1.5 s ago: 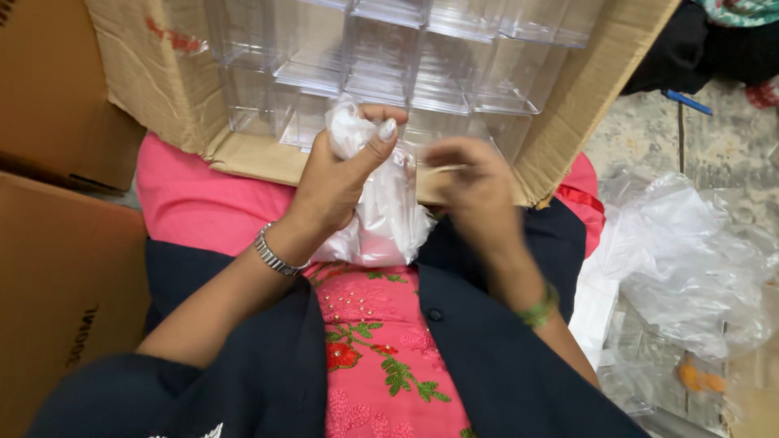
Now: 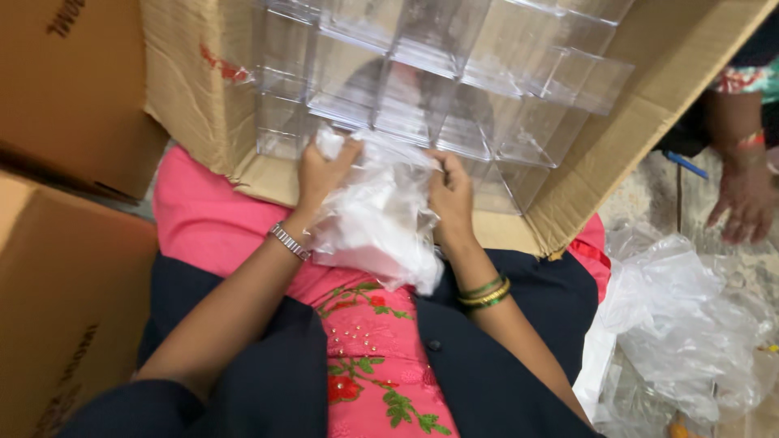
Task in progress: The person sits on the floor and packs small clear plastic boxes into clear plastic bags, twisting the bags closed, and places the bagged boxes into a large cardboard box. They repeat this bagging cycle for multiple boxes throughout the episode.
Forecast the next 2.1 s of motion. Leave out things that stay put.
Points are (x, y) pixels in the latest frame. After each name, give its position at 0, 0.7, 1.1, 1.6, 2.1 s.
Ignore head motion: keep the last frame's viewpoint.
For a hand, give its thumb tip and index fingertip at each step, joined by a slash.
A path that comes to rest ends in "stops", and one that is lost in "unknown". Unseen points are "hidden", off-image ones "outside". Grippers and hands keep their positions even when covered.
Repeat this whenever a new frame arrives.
small crumpled white wad: (330, 144) (413, 212) (330, 132) (276, 134) (272, 150)
small clear plastic box: (383, 189) (472, 309) (674, 292) (627, 198) (516, 141)
clear plastic bag: (375, 217) (462, 285) (659, 273) hidden hidden
left hand: (358, 138)/(352, 144) (430, 219)/(414, 223) (351, 142)/(340, 135) (309, 143)/(300, 138) (306, 162)/(303, 147)
right hand: (432, 173)/(429, 155) (454, 294)/(430, 276) (681, 286)/(699, 292) (623, 181)/(636, 164) (488, 174)/(514, 115)

